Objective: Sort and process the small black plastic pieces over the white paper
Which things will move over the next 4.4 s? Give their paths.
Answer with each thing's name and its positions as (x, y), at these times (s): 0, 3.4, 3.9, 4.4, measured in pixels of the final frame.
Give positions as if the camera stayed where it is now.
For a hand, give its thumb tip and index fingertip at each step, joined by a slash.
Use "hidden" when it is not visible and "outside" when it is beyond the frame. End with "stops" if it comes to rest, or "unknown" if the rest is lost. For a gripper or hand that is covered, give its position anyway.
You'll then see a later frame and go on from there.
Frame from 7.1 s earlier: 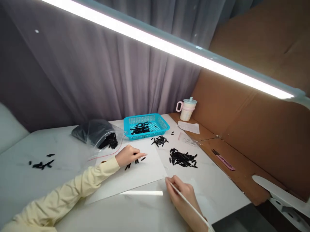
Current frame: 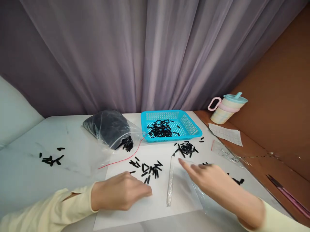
white-handled craft knife: (170, 180) hidden hidden (167, 189)
handful of black plastic pieces: hidden hidden (125, 181) (151, 168)

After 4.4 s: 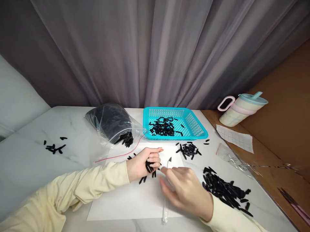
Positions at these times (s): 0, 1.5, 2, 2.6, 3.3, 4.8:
left hand: (160, 149)/(159, 150) (157, 160)/(153, 172) (156, 158)/(154, 172) (156, 159)/(153, 173) (157, 160)/(150, 178) (156, 161)/(145, 173)
right hand: (163, 177)/(162, 175) (162, 163)/(159, 172) stops

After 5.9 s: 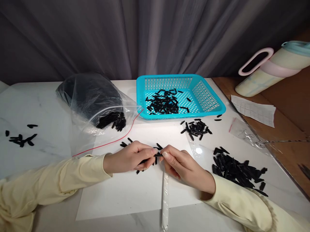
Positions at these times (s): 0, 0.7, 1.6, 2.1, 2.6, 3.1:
handful of black plastic pieces: (143, 161) (144, 161) (138, 157) (139, 163) (143, 158) (145, 154)
small black plastic piece: hidden hidden hidden (156, 156) (161, 161) (164, 151)
left hand: (157, 150)/(145, 167) (157, 151)/(145, 166) (152, 134)/(153, 149) (159, 147)/(158, 156) (163, 154)/(156, 164) (165, 154)/(157, 159)
right hand: (164, 152)/(162, 163) (164, 154)/(163, 164) (148, 160)/(143, 158) (163, 157)/(163, 160) (165, 166)/(163, 159) (162, 169)/(161, 151)

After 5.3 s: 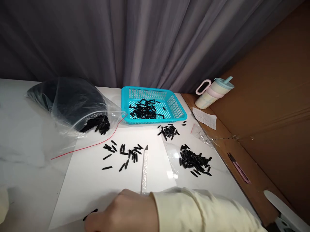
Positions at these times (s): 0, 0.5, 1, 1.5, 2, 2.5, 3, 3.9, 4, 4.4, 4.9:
handful of black plastic pieces: hidden hidden (115, 159) hidden hidden hidden hidden hidden (126, 163) (128, 161) (127, 157)
small black plastic piece: (94, 211) (102, 185) (146, 159) (146, 159) (144, 158) (144, 159) (147, 157) hidden hidden hidden hidden
small black plastic piece: hidden hidden hidden hidden hidden hidden hidden hidden hidden (133, 161) (143, 156)
right hand: outside (101, 189)/(106, 189) (151, 159)/(154, 159) (145, 161)/(146, 158) (145, 160)/(145, 163) (144, 161)/(145, 163) (151, 156)/(151, 162) (123, 166)/(124, 169) (125, 166)/(124, 166) (138, 165)/(138, 164) (148, 161)/(142, 158)

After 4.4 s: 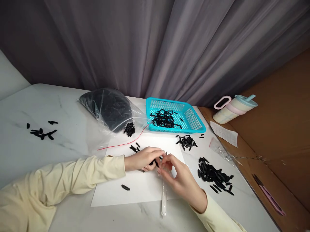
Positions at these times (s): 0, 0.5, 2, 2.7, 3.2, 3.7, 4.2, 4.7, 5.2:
handful of black plastic pieces: (152, 162) (151, 159) (155, 160) (156, 160) (155, 155) stops
small black plastic piece: (157, 164) (165, 160) hidden hidden (169, 166) (168, 165) (170, 165) (169, 163) (168, 163)
left hand: (166, 151)/(164, 161) (164, 155)/(167, 155) (168, 175)/(171, 163) (172, 173)/(172, 165) (171, 159)/(164, 164) (170, 161)/(163, 169) (169, 160)/(164, 169) (168, 159)/(163, 167) (167, 158)/(162, 166)
right hand: (161, 168)/(161, 167) (169, 166)/(165, 161) (162, 174)/(165, 174) (169, 176)/(165, 175) (175, 169)/(171, 170) (172, 168)/(169, 169) (173, 168)/(169, 168) (174, 165)/(167, 165) (174, 166)/(167, 166)

